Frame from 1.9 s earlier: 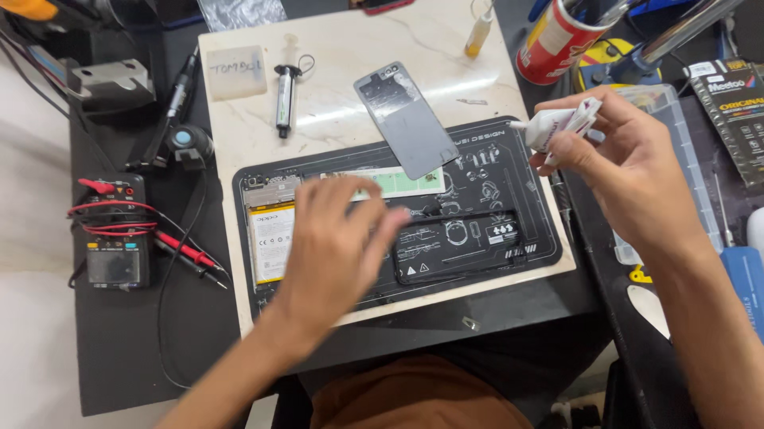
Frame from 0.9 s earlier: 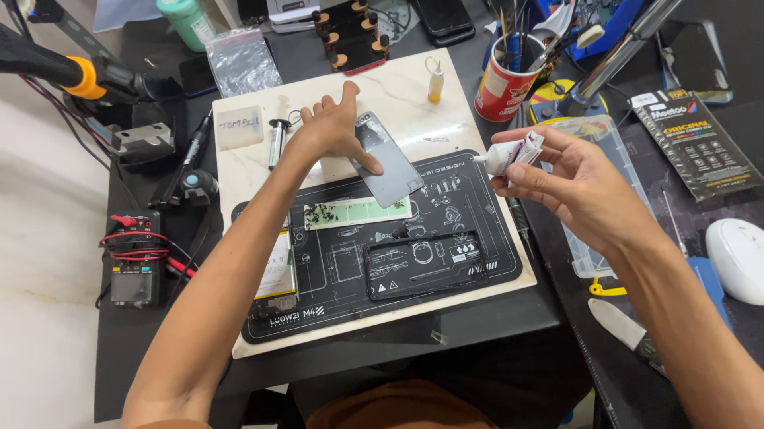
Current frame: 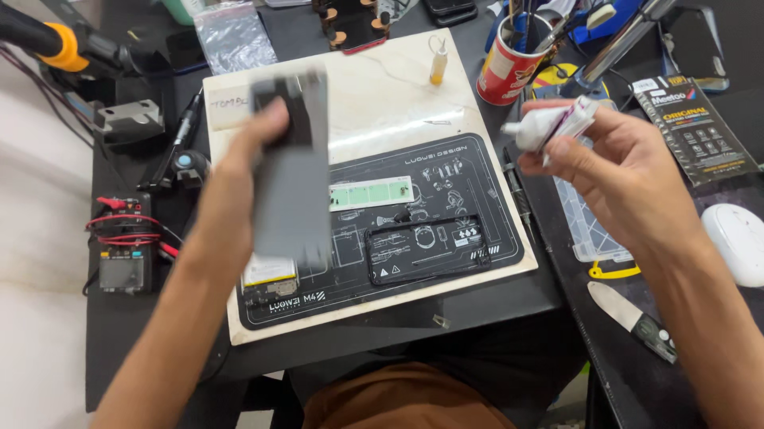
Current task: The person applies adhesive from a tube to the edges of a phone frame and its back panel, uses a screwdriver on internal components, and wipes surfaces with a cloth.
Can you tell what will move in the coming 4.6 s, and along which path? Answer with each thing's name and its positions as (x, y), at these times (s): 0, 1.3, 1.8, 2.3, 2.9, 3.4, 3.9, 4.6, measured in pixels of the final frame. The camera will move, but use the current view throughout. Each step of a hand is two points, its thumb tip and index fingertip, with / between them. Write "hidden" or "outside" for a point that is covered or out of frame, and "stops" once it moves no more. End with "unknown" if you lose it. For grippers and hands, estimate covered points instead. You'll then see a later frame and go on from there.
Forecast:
white adhesive tube: (550, 125) (486, 242) (486, 239) (458, 264) (446, 274) stops
gray phone back panel: (291, 169) (420, 369) (404, 361) (409, 343) stops
black phone frame: (426, 249) (426, 249) (426, 251) (420, 232) stops
left hand: (279, 118)/(308, 124) (409, 315)/(447, 305) (388, 307)/(425, 295) (392, 283)/(447, 337) (398, 284)/(451, 339) (395, 287)/(451, 314) (394, 289)/(447, 331) (391, 289)/(445, 333)
right hand: (549, 147)/(531, 112) (478, 268)/(480, 222) (477, 265)/(479, 219) (463, 279)/(452, 244) (455, 286)/(436, 251) (451, 288)/(435, 252) stops

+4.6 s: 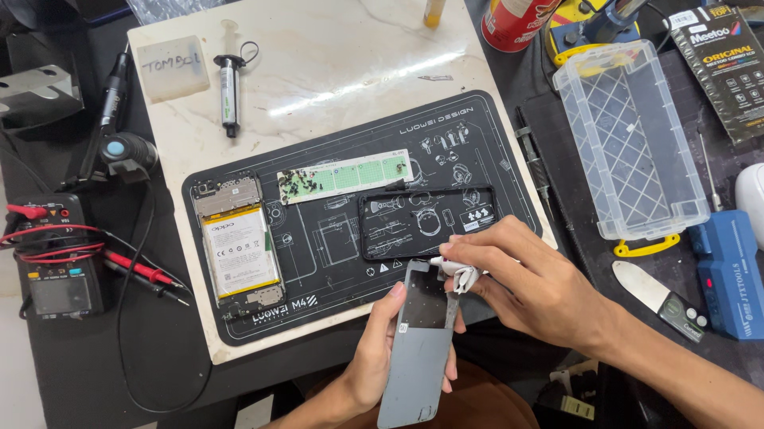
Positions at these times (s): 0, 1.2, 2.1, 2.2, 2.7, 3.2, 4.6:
gray phone back panel: (418, 344) (410, 343) (406, 341) (405, 342) (402, 341) (398, 339) (393, 335)
left hand: (394, 283)/(458, 326) (383, 282)/(452, 301) (372, 283)/(449, 299) (371, 282)/(446, 301) (367, 280)/(443, 304) (363, 280)/(439, 307) (351, 275)/(434, 302)

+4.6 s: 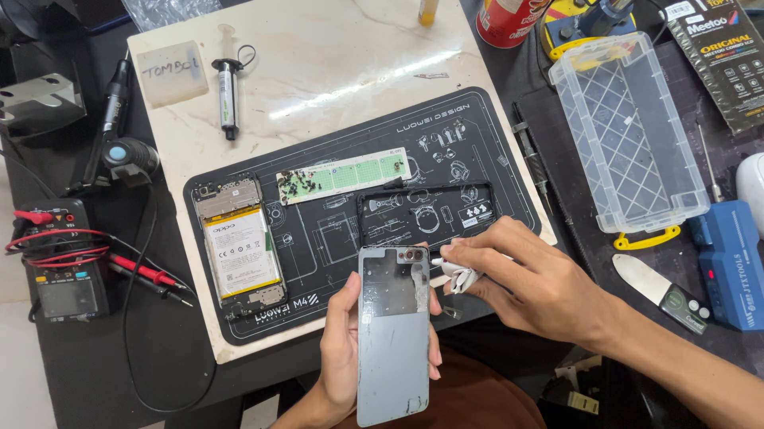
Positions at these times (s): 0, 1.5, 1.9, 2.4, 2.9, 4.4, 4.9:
white adhesive tube: (458, 273) (452, 288) (452, 291) (451, 295) (449, 299) (450, 310) (450, 313)
gray phone back panel: (394, 335) (389, 325) (390, 323) (389, 319) (388, 315) (379, 302) (379, 300)
left hand: (351, 276)/(434, 302) (342, 267)/(425, 287) (342, 266)/(421, 284) (342, 264)/(418, 280) (340, 260)/(417, 273) (327, 249)/(400, 250) (328, 245)/(401, 248)
right hand: (469, 288)/(450, 253) (463, 301)/(443, 267) (462, 305)/(442, 269) (464, 307)/(444, 271) (462, 313)/(440, 276) (457, 322)/(440, 288) (453, 326)/(439, 292)

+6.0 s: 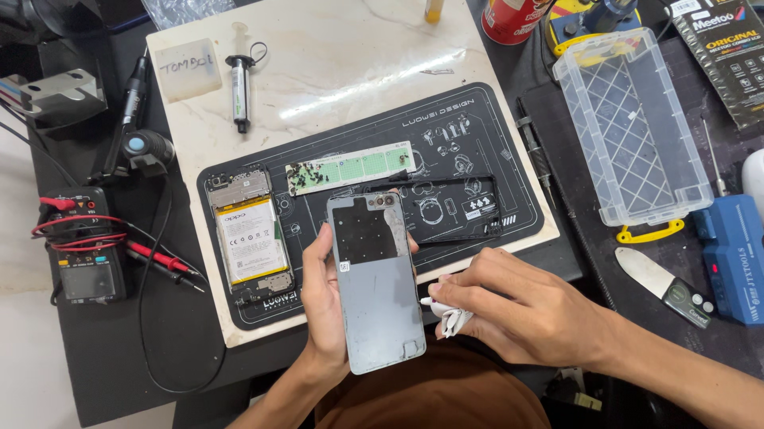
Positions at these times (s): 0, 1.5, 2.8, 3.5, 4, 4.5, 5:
gray phone back panel: (376, 280) (369, 266) (362, 251) (367, 248) stops
left hand: (324, 227)/(400, 234) (314, 214)/(393, 217) (304, 201)/(383, 201) (306, 200)/(386, 203) (311, 201)/(387, 203) stops
right hand: (459, 327)/(440, 290) (457, 327)/(439, 291) (451, 342)/(438, 300) (453, 341)/(438, 300) (446, 337)/(438, 298) (454, 329)/(442, 294) (464, 320)/(443, 289)

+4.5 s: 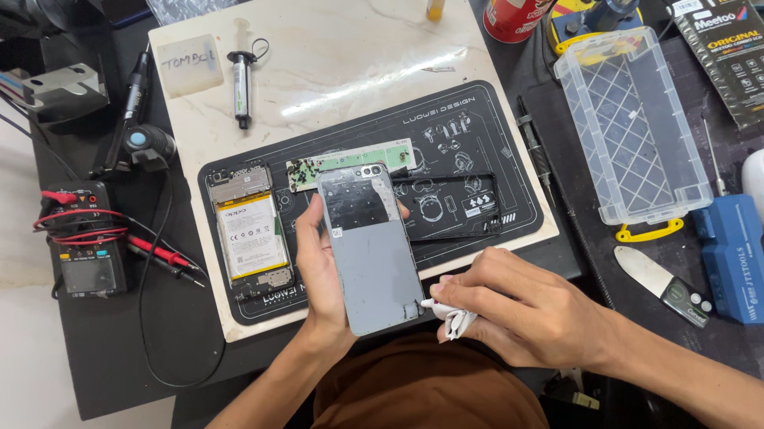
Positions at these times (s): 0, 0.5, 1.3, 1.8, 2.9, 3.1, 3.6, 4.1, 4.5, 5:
white adhesive tube: (451, 316) (453, 311) (451, 313) (452, 320) (532, 161) (506, 212) (484, 296) (473, 298) (469, 304) (466, 309)
gray phone back panel: (370, 248) (372, 246) (382, 243) (382, 241) (387, 214) (380, 218) (382, 213) (383, 214) (390, 217) (396, 220)
left hand: (313, 198)/(390, 200) (315, 198)/(391, 198) (327, 191)/(404, 194) (326, 190)/(407, 197) (325, 166)/(410, 174) (319, 163)/(410, 173) (321, 161)/(412, 176) (322, 163)/(410, 172) (331, 166)/(417, 175) (337, 169)/(413, 171)
right hand: (454, 327)/(442, 291) (464, 317)/(443, 286) (456, 324)/(440, 285) (451, 335)/(439, 293) (538, 181)/(510, 150) (519, 244)/(491, 179) (484, 301)/(469, 265) (479, 302)/(458, 267) (475, 305)/(455, 272) (472, 311)/(452, 277)

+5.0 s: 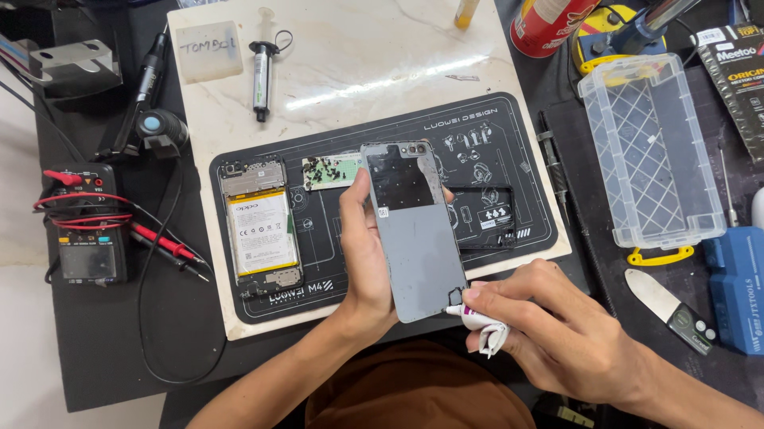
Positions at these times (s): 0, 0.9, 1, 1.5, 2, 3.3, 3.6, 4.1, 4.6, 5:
white adhesive tube: (483, 325) (486, 324) (485, 324) (480, 333) (477, 339) (475, 345) (476, 341) (475, 335) (478, 329) (481, 323)
gray phone back panel: (414, 230) (412, 229) (412, 229) (419, 234) (428, 240) (440, 249) (444, 254) (449, 260) (454, 270) (460, 278)
left hand: (358, 173)/(435, 181) (356, 171)/(440, 185) (354, 172)/(438, 185) (366, 177)/(441, 188) (374, 183)/(447, 196) (388, 193)/(458, 209) (393, 199)/(459, 213) (400, 205)/(470, 227) (405, 215)/(476, 238) (413, 224)/(479, 243)
right hand: (487, 327)/(473, 292) (484, 332)/(476, 292) (483, 333)/(476, 291) (476, 342)/(471, 299) (470, 355)/(467, 306) (472, 357)/(465, 311) (473, 355)/(468, 308) (482, 347)/(473, 300) (481, 343)/(474, 295) (480, 340)/(478, 292)

